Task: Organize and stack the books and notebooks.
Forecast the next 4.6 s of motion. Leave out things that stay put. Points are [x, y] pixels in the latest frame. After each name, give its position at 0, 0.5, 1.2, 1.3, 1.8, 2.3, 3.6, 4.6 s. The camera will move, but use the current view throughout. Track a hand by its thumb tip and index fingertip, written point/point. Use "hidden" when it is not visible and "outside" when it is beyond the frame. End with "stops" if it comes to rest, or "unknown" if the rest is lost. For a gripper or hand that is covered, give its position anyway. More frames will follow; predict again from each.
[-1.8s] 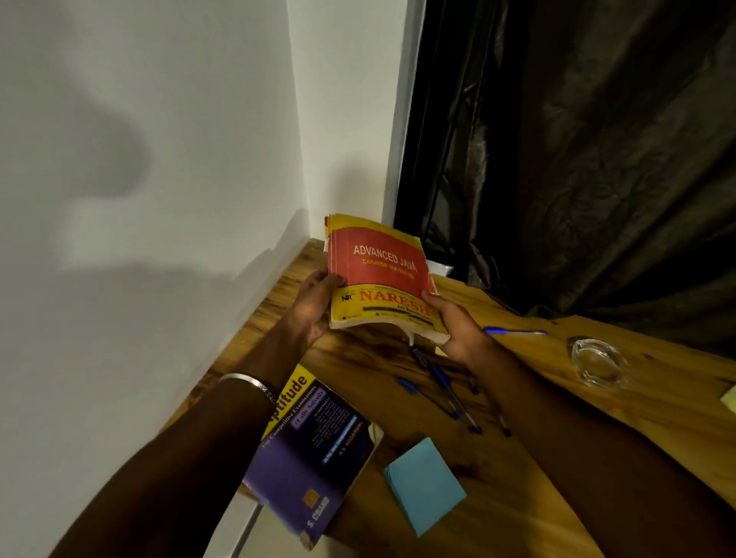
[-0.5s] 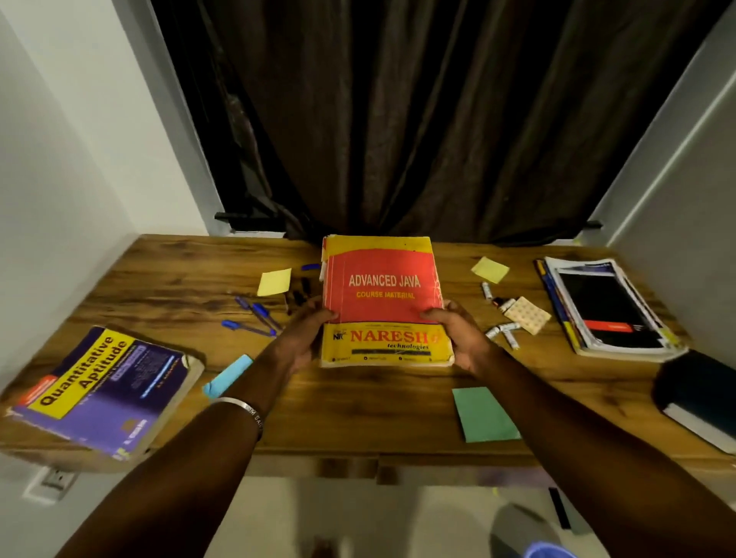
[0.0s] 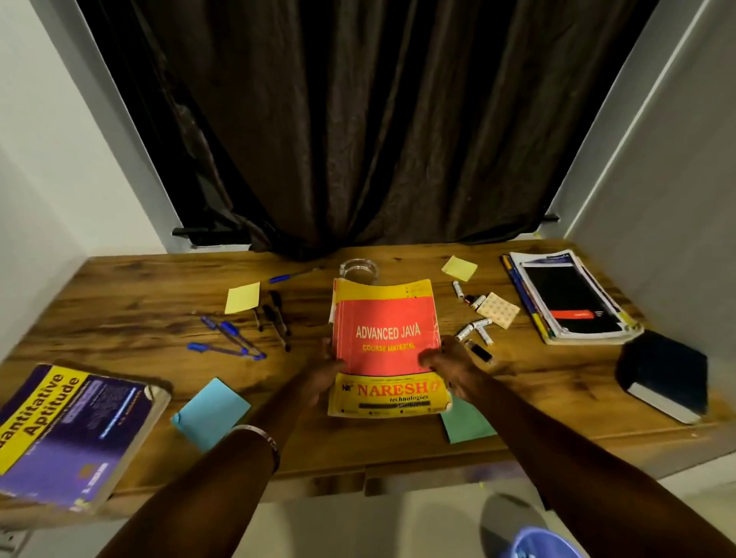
red and yellow Advanced Java book: [388, 346] [380, 359] [391, 342] stops
purple Quantitative Aptitude book: [71, 433] [71, 433] [71, 433] [71, 433] [58, 435] [59, 435] [263, 325] [374, 360]
left hand: [347, 366]/[343, 347] [342, 370]/[337, 359] [219, 358]/[210, 359] [183, 366]/[172, 368] [19, 441]/outside [39, 455]/[42, 468] [229, 338]/[238, 338] [345, 358]/[334, 354]
right hand: [421, 369]/[419, 355] [418, 353]/[418, 357] [301, 354]/[299, 343] [267, 355]/[269, 344] [128, 400]/[135, 382] [99, 416]/[115, 399] [291, 322]/[290, 321] [404, 367]/[409, 359]

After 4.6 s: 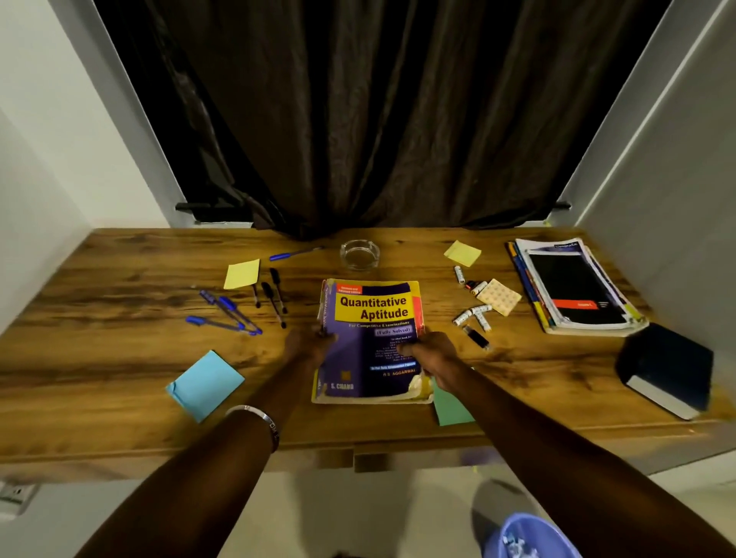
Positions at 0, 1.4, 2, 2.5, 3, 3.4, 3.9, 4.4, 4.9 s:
thick dark blue book: [669, 368] [669, 368] [706, 357] [708, 365] [718, 363] [709, 353] [570, 323] [422, 313] [359, 329]
left hand: [339, 336]/[328, 332] [427, 328]/[420, 313] [582, 351]/[573, 335] [672, 367]/[652, 371] [679, 362]/[652, 363] [663, 356]/[647, 339] [540, 329]/[531, 314] [402, 323]/[394, 307] [340, 341]/[331, 326]
right hand: [396, 348]/[403, 341] [475, 353]/[489, 345] [658, 377]/[668, 365] [699, 381]/[696, 391] [722, 378]/[723, 388] [712, 371]/[714, 376] [582, 338]/[591, 342] [437, 325]/[450, 326] [372, 336]/[379, 336]

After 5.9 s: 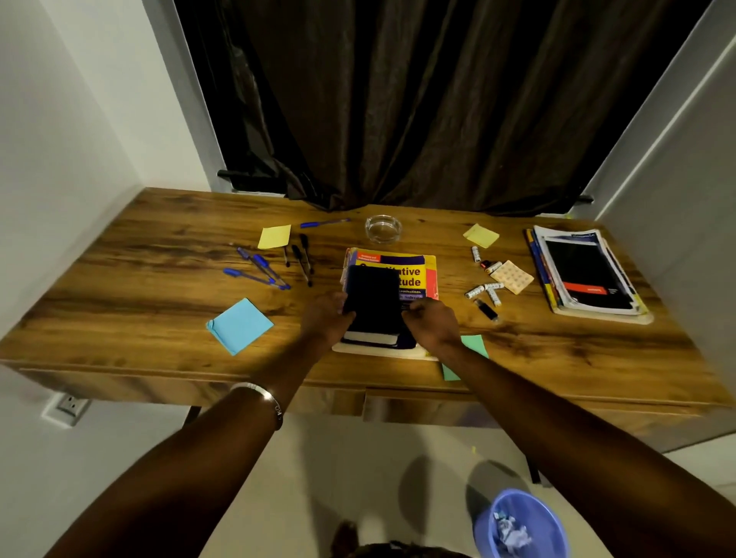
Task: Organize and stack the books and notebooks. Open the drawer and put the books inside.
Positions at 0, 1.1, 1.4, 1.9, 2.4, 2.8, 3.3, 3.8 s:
wooden drawer: [523, 414] [523, 414] [523, 414] [507, 415] [507, 417] [512, 433] [517, 441] [519, 452]
left hand: [352, 310]/[345, 294] [500, 400]/[499, 414] [460, 406]/[457, 425] [432, 405]/[453, 418] [423, 411]/[448, 418] [423, 434]/[449, 435] [423, 463]/[451, 462] [429, 508]/[465, 493]
right hand: [408, 310]/[407, 310] [561, 419]/[565, 423] [572, 415]/[565, 438] [598, 425]/[545, 422] [586, 421]/[535, 415] [592, 438]/[542, 432] [602, 466]/[547, 457] [621, 503]/[563, 491]

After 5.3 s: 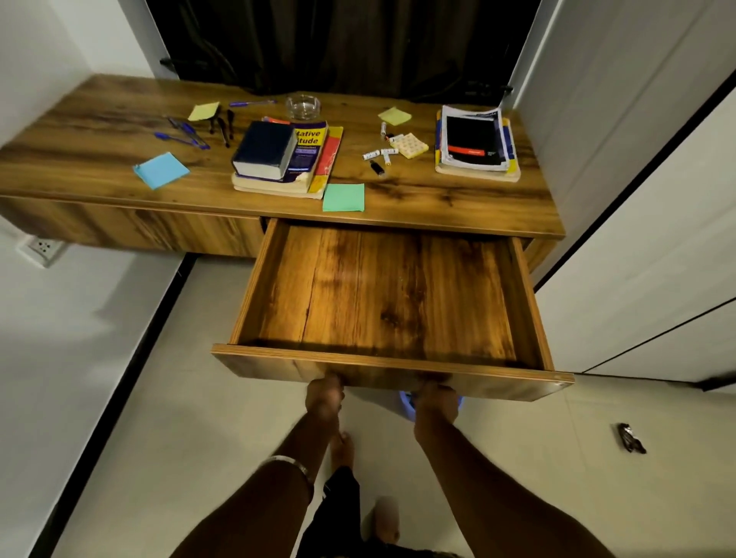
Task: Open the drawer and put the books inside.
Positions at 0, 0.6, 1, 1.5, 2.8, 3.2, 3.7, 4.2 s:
stack of notebooks with black top cover: [474, 140] [474, 140] [474, 140] [474, 140] [475, 142] [481, 135] [482, 150] [473, 195]
left hand: [339, 372]/[346, 386] [358, 324]/[361, 338] [380, 237]/[377, 241] [420, 155]/[418, 164] [463, 142]/[447, 149] [466, 143]/[449, 144] [463, 167]/[452, 153] [452, 221]/[441, 201]
right hand: [428, 379]/[423, 383] [452, 334]/[455, 338] [471, 255]/[482, 247] [500, 172]/[507, 174] [491, 149]/[507, 155] [497, 147]/[514, 148] [499, 172]/[512, 171] [494, 226]/[506, 208]

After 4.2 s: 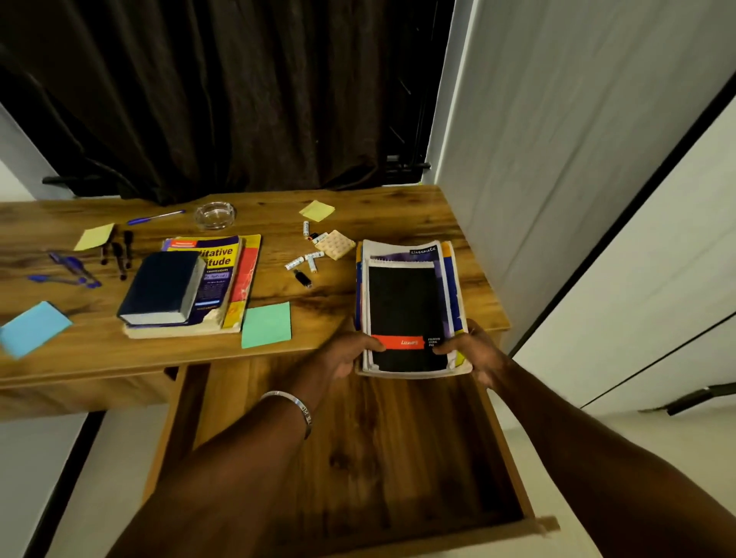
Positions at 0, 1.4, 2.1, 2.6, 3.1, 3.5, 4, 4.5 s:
stack of notebooks with black top cover: [407, 308] [416, 427] [411, 426] [410, 429] [403, 437] stops
left hand: [388, 352]/[374, 324] [395, 468]/[387, 436] [397, 475]/[373, 440] [399, 468]/[371, 432] [326, 441]/[310, 422] [210, 406]/[197, 397] [124, 314]/[128, 320] [130, 274]/[140, 297]
right hand: [435, 353]/[444, 323] [458, 480]/[453, 437] [456, 476]/[455, 447] [444, 467]/[451, 433] [369, 432]/[373, 404] [275, 398]/[283, 375] [201, 312]/[219, 309] [208, 277]/[220, 287]

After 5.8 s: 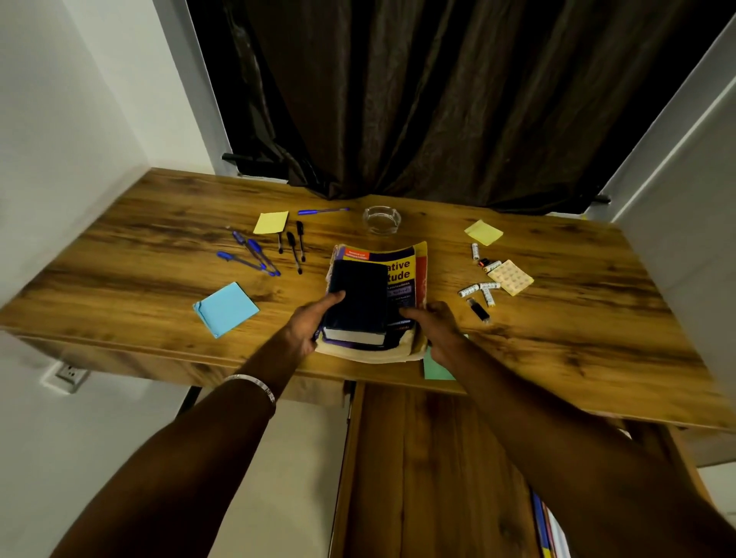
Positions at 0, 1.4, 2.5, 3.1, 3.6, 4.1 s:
red and yellow Advanced Java book: [420, 293] [507, 476] [532, 537] [524, 539] [497, 509] [493, 512]
purple Quantitative Aptitude book: [396, 299] [479, 496] outside outside [474, 526] [470, 524]
thick dark blue book: [358, 300] [431, 523] outside outside [430, 543] [424, 549]
left hand: [349, 293]/[349, 301] [424, 536]/[408, 522] outside outside/[403, 541] [422, 539]/[406, 521] [412, 547]/[397, 529]
right hand: [399, 312]/[414, 307] [488, 538]/[499, 505] outside outside/[503, 556] [482, 552]/[477, 535] outside/[476, 553]

